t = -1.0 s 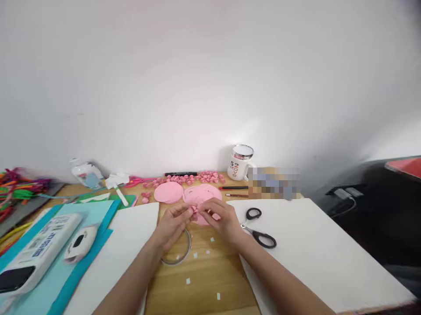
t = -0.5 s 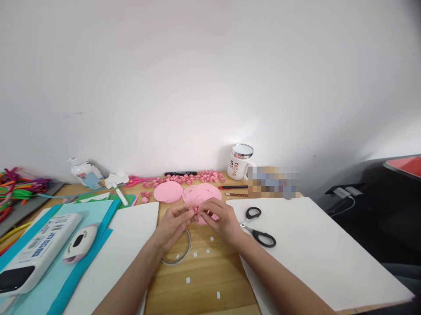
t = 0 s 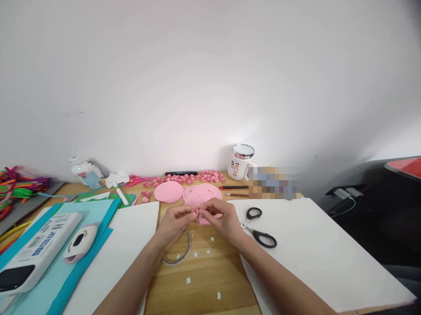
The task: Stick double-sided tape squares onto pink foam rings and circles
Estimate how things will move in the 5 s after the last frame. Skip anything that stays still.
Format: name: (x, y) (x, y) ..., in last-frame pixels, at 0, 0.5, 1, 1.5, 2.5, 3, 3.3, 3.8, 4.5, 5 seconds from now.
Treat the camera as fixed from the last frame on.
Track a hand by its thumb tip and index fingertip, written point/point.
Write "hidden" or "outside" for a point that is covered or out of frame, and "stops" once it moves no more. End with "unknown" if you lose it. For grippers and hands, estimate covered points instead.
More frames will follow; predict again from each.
small rolled pink flower: (196, 212) (197, 210) (197, 211) (198, 211) (200, 212) (198, 209) (199, 211) (200, 184) (194, 183) hidden
left hand: (199, 214)/(203, 209) (199, 214)/(200, 205) (199, 213)/(201, 206) (200, 214)/(203, 206) (203, 217)/(205, 208) (199, 211)/(200, 204) (200, 212)/(202, 207) (182, 203)/(185, 198) (181, 205)/(184, 198) (192, 214)/(197, 212)
right hand: (201, 212)/(201, 214) (199, 214)/(197, 212) (198, 213)/(198, 211) (199, 213)/(199, 211) (200, 211)/(202, 209) (199, 213)/(201, 210) (202, 213)/(199, 213) (202, 188)/(201, 188) (195, 185)/(195, 186) unknown

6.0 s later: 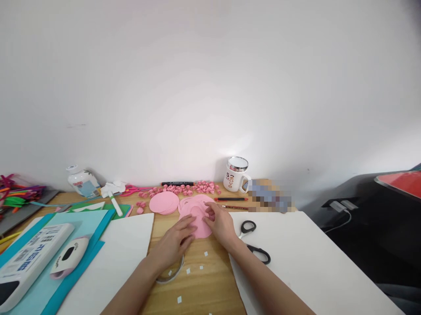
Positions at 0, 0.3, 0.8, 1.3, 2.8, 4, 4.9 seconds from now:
pink spiral-cut ring: (197, 219) (195, 219) (201, 213) (201, 206) (189, 220) (193, 247) (192, 249)
left hand: (193, 237)/(202, 230) (190, 228)/(193, 209) (188, 217)/(189, 220) (185, 213)/(190, 217) (182, 214)/(184, 207) (194, 224)/(193, 223) (194, 224)/(191, 227)
right hand: (207, 218)/(204, 205) (206, 217)/(204, 204) (211, 208)/(210, 201) (213, 205)/(212, 198) (200, 218)/(199, 207) (195, 223)/(198, 228) (199, 226)/(196, 225)

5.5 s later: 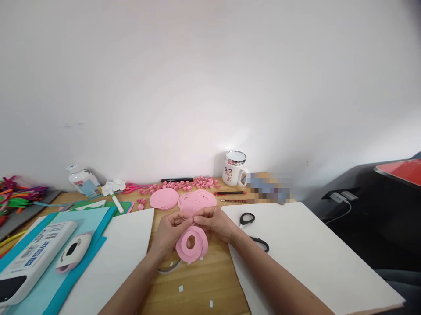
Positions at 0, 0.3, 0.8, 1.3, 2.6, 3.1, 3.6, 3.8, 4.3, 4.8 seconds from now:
right hand: (196, 220)/(194, 221) (197, 216)/(194, 220) (196, 215)/(195, 219) (198, 217)/(195, 210) (197, 220)/(199, 211) (195, 226)/(200, 216) (198, 219)/(198, 210) (199, 219)/(197, 210) (198, 220)/(199, 212) (198, 219)/(200, 217)

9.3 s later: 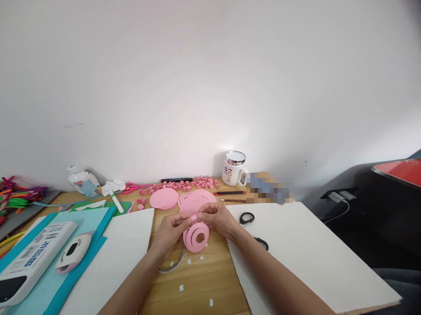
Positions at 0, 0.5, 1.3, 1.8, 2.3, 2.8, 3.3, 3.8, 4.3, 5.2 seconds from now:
left hand: (196, 220)/(198, 218) (194, 218)/(197, 216) (193, 219)/(196, 217) (193, 223)/(196, 223) (194, 224)/(196, 223) (193, 223)/(197, 223) (195, 228)/(198, 227) (193, 227)/(197, 226) stops

